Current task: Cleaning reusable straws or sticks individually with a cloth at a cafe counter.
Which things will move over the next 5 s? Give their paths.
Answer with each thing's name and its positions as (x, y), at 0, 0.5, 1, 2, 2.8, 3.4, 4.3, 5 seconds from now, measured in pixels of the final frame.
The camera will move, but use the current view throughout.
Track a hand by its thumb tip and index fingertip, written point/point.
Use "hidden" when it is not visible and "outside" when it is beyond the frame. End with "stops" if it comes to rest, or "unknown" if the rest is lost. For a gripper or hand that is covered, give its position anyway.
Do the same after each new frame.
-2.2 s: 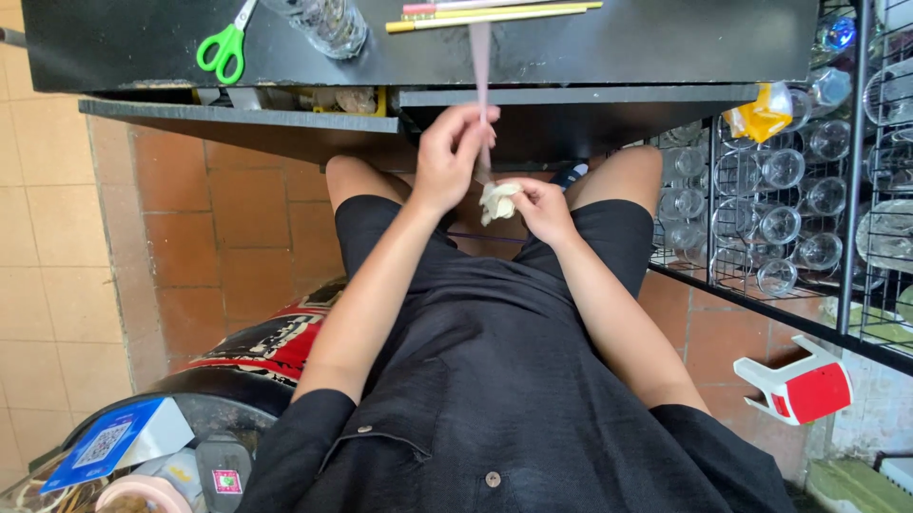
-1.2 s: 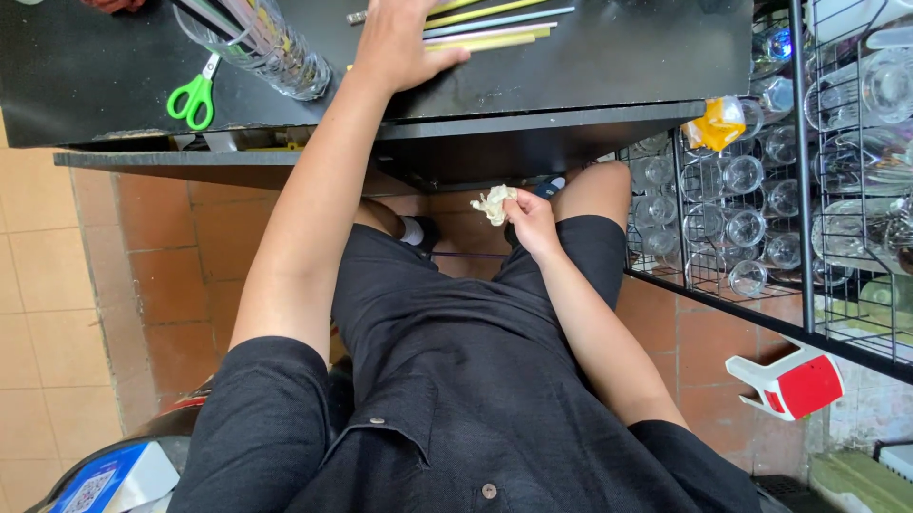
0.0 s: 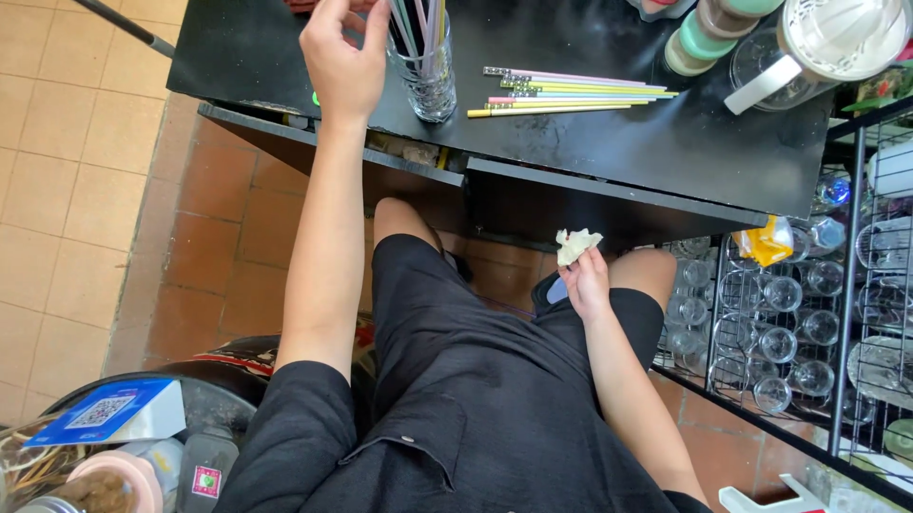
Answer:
black chopstick: hidden hidden (531, 243) (513, 242) (502, 235) (498, 231) (546, 243) (573, 255)
crumpled white cloth: (576, 245) (575, 244) (559, 251) (531, 268) (525, 264) (531, 268) (545, 245) (612, 245)
left hand: outside (130, 3)/outside (521, 228)/(520, 228) (496, 227)/(501, 224) (511, 241)/(515, 240) (498, 229)/(505, 231) (527, 261)/(531, 262) (525, 266)/(527, 269)
right hand: (582, 245)/(576, 232) (585, 242)/(576, 235) (567, 250)/(558, 237) (533, 270)/(527, 260) (529, 266)/(525, 255) (535, 273)/(529, 260) (539, 255)/(540, 248) (614, 245)/(601, 235)

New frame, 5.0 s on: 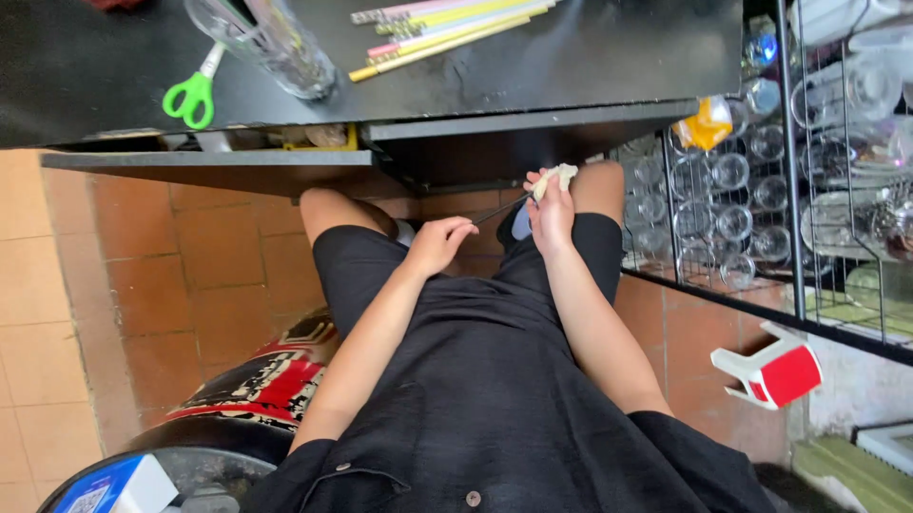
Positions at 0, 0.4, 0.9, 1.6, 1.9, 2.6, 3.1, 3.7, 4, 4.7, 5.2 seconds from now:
crumpled white cloth: (553, 178) (536, 179) (520, 189) (536, 181) (571, 176) (543, 178) (520, 188) (540, 180) (524, 182) stops
left hand: (470, 227)/(473, 228) (471, 225)/(472, 218) (466, 220)/(470, 218) (462, 218)/(468, 220) (458, 213)/(457, 204) (456, 208)/(459, 215) (454, 205)/(457, 219) (460, 218)/(457, 213) (468, 229)/(464, 223) (461, 220)/(458, 215) (455, 212)/(454, 218)
right hand: (555, 177)/(540, 171) (535, 177)/(518, 174) (521, 184)/(501, 183) (538, 176)/(520, 174) (579, 173)/(561, 162) (546, 175)/(528, 171) (528, 182)/(510, 179) (543, 180)/(528, 176) (523, 182)/(509, 178) (526, 178)/(509, 180) (538, 179)/(521, 173)

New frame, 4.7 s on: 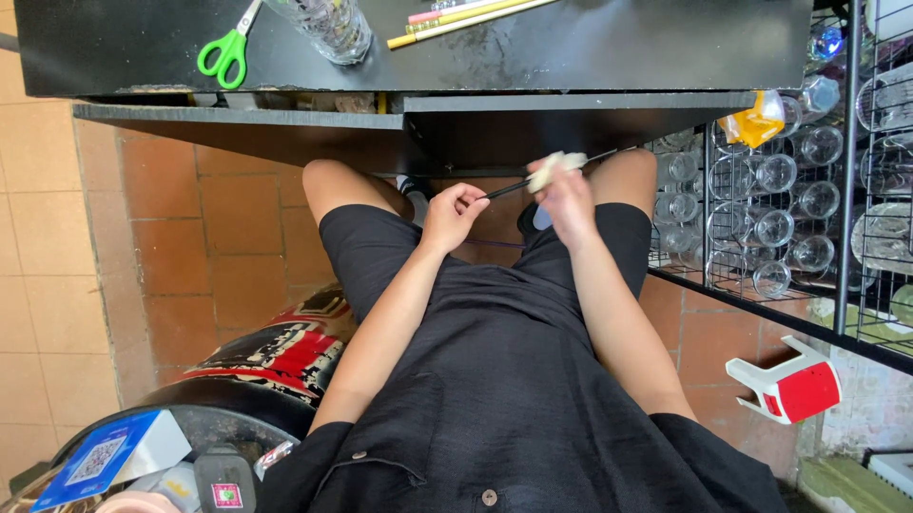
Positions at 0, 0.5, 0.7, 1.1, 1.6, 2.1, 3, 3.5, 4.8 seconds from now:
crumpled white cloth: (553, 168) (558, 168) (533, 179) (593, 162) (551, 170) (596, 161) (575, 165) (542, 181) (541, 181)
left hand: (485, 201)/(482, 197) (480, 193)/(478, 200) (484, 197)/(482, 199) (476, 185)/(475, 189) (476, 187)/(476, 191) (462, 175)/(463, 206) (462, 177)/(466, 201) (485, 197)/(484, 196) (472, 183)/(475, 206)
right hand: (556, 162)/(538, 163) (568, 163)/(551, 157) (542, 171)/(524, 170) (605, 159)/(587, 148) (557, 166)/(542, 161) (609, 158)/(595, 150) (585, 159)/(572, 150) (544, 172)/(530, 169) (545, 173)/(535, 166)

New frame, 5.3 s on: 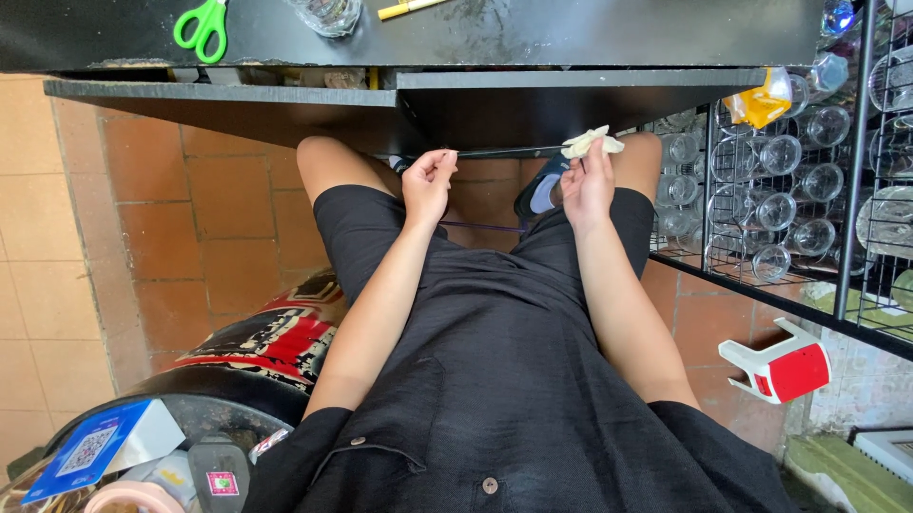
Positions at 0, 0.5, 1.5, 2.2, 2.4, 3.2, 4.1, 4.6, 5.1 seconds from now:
black chopstick: (531, 150) (550, 152) stops
crumpled white cloth: (591, 143) (528, 165) (604, 141) (580, 144) (597, 142) (562, 150) (548, 157) (576, 145) (591, 144)
left hand: (453, 154)/(455, 153) (486, 179)/(485, 174) (468, 166)/(470, 156) (479, 170)/(483, 178) (472, 163)/(476, 192) (476, 169)/(474, 197) (485, 180)/(484, 171) (477, 174)/(478, 171) (471, 168)/(475, 167)
right hand: (601, 139)/(587, 134) (527, 160)/(517, 162) (614, 138)/(600, 130) (588, 138)/(575, 129) (612, 136)/(599, 123) (572, 143)/(559, 130) (555, 147)/(540, 138) (582, 140)/(570, 130) (600, 137)/(588, 124)

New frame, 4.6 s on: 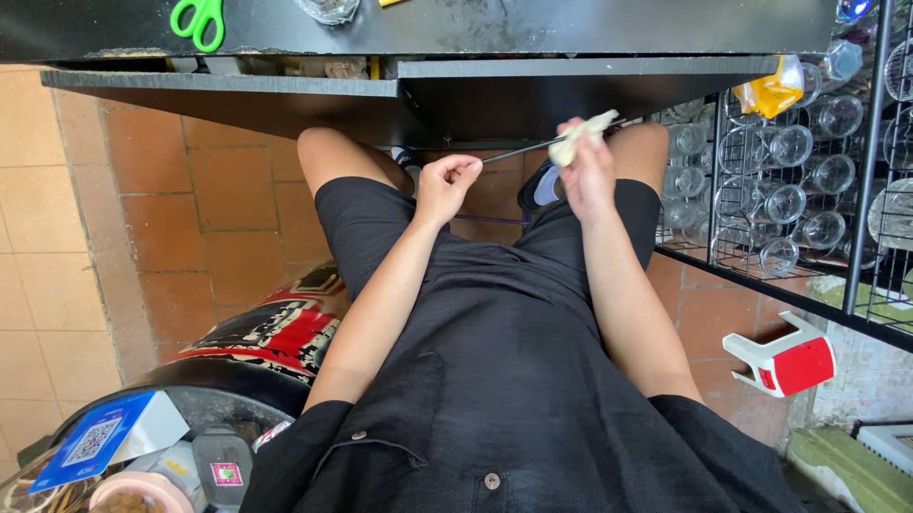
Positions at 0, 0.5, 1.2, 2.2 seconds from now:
crumpled white cloth: (581, 135) (596, 135) (605, 135) (525, 164)
left hand: (479, 165)/(480, 163) (474, 160)/(477, 159) (475, 158)/(482, 168) (493, 182)/(497, 181)
right hand: (587, 131)/(574, 120) (605, 127)/(593, 114) (617, 127)/(606, 115) (519, 163)/(509, 158)

